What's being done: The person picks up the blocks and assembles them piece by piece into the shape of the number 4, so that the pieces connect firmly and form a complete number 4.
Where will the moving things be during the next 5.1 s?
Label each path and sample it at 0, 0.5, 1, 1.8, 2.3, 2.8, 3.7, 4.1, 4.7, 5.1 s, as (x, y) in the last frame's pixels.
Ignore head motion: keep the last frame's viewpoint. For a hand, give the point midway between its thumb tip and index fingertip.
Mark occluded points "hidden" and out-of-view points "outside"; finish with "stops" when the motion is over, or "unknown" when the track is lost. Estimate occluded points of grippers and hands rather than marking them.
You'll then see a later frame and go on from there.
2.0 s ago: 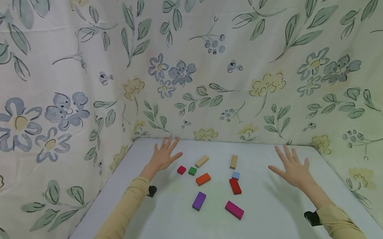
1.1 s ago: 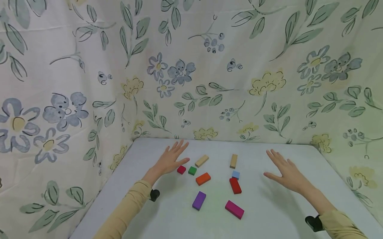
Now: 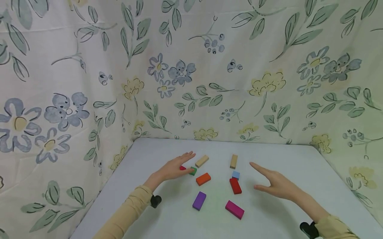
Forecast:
purple rectangular block: (199, 200) (199, 200) (199, 200) (199, 200) (199, 200) (200, 201) (199, 201) (199, 202) (204, 199) (208, 196)
left hand: (194, 163) (197, 169) (200, 179) (202, 194) (201, 200) (199, 201) (198, 202) (199, 203) (203, 199) (207, 197)
right hand: (253, 176) (248, 182) (244, 189) (239, 201) (236, 210) (234, 211) (234, 213) (234, 213) (235, 208) (234, 207)

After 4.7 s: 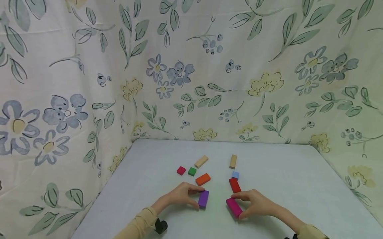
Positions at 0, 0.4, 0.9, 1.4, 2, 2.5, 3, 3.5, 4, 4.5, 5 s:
purple rectangular block: (203, 199) (207, 196) (213, 193) (217, 191) stops
magenta rectangular block: (234, 208) (233, 206) (232, 204) (232, 204) (229, 203) (227, 203) (225, 205) (223, 207) (221, 206) stops
left hand: (202, 200) (207, 197) (213, 194) (216, 193) stops
right hand: (234, 208) (234, 207) (232, 205) (232, 204) (229, 204) (226, 204) (224, 206) (222, 208) (220, 208) (219, 210) (218, 212)

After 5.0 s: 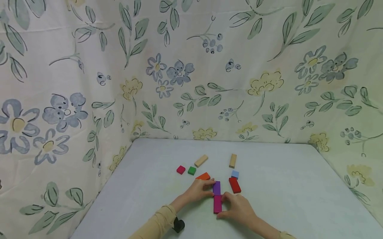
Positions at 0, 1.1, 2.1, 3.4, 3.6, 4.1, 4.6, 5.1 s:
left hand: (216, 190) (219, 198) stops
right hand: (218, 211) (239, 178) (245, 170) (238, 176) (238, 176) (239, 176) (243, 174) (244, 171)

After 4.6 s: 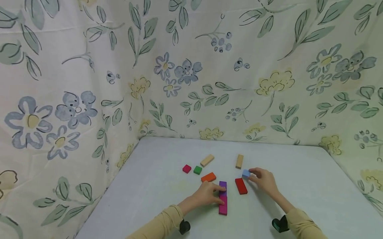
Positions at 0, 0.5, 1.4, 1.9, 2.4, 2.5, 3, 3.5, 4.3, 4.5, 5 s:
light blue square block: (246, 174) (247, 171) (238, 166) (232, 165) (230, 164) (228, 163) (226, 165) (225, 167) (223, 174) (223, 175) (222, 178)
right hand: (250, 175) (251, 173) (241, 168) (236, 167) (232, 166) (231, 165) (229, 166) (227, 169) (226, 174) (225, 175) (224, 178)

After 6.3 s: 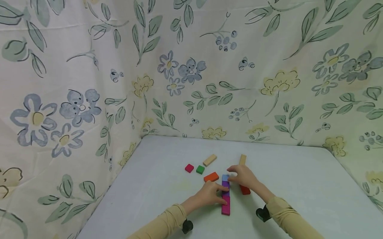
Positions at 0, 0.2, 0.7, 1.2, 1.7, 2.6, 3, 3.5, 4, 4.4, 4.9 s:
right hand: (228, 176) (229, 173) (235, 166) (244, 167) (253, 167) (254, 175) (252, 180) (249, 186) (246, 190) stops

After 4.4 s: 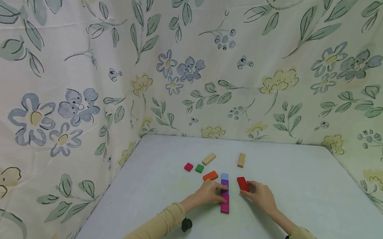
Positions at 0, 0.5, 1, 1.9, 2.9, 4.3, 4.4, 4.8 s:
red rectangular block: (243, 185) (243, 185) (243, 184) (244, 183) (245, 175) (242, 165) stops
right hand: (244, 190) (244, 190) (245, 190) (248, 188) (250, 178) (247, 166) stops

